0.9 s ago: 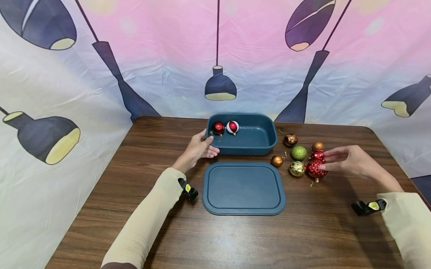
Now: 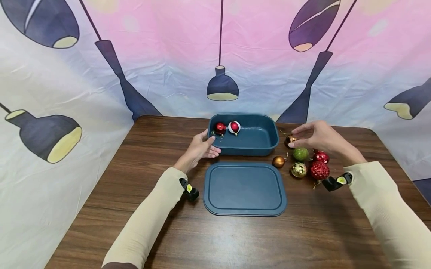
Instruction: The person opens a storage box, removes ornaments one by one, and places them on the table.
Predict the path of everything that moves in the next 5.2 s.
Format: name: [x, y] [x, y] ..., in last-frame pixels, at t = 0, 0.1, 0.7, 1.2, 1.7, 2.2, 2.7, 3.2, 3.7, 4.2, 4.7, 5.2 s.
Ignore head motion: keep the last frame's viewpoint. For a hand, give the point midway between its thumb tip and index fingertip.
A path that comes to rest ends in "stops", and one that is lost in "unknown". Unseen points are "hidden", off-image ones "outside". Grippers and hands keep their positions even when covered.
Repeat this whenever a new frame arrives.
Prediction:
red and white ornament: [234, 127] [234, 127] [234, 127] [234, 127] [234, 127] [234, 127] [234, 127] [237, 126] [244, 122] [258, 118] [283, 119] [312, 130]
right hand: [285, 139] [281, 138] [255, 134] [243, 133] [234, 132] [232, 128] [230, 127] [233, 126] [240, 123] [255, 118] [278, 120] [308, 130]

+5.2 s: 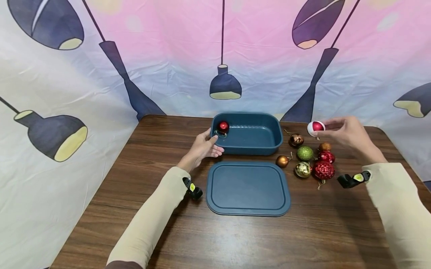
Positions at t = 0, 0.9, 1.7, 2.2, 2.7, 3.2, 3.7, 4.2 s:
red and white ornament: [316, 129] [344, 150] [344, 161] stops
right hand: [312, 129] [342, 151] [344, 162] [344, 162] [340, 147] [313, 129] [275, 124] [247, 128]

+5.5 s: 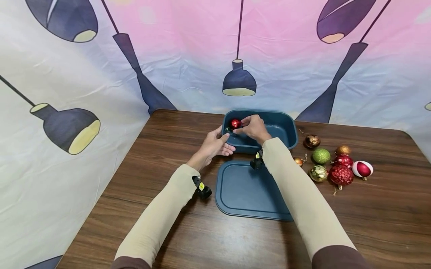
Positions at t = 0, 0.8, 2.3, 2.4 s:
smooth shiny red ornament: [235, 125] [235, 125] [242, 123] [243, 122]

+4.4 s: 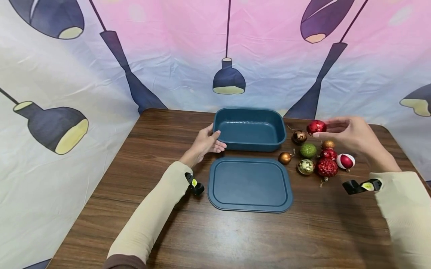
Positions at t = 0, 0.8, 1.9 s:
smooth shiny red ornament: [317, 129] [345, 153] [345, 172]
right hand: [312, 129] [343, 152] [343, 173]

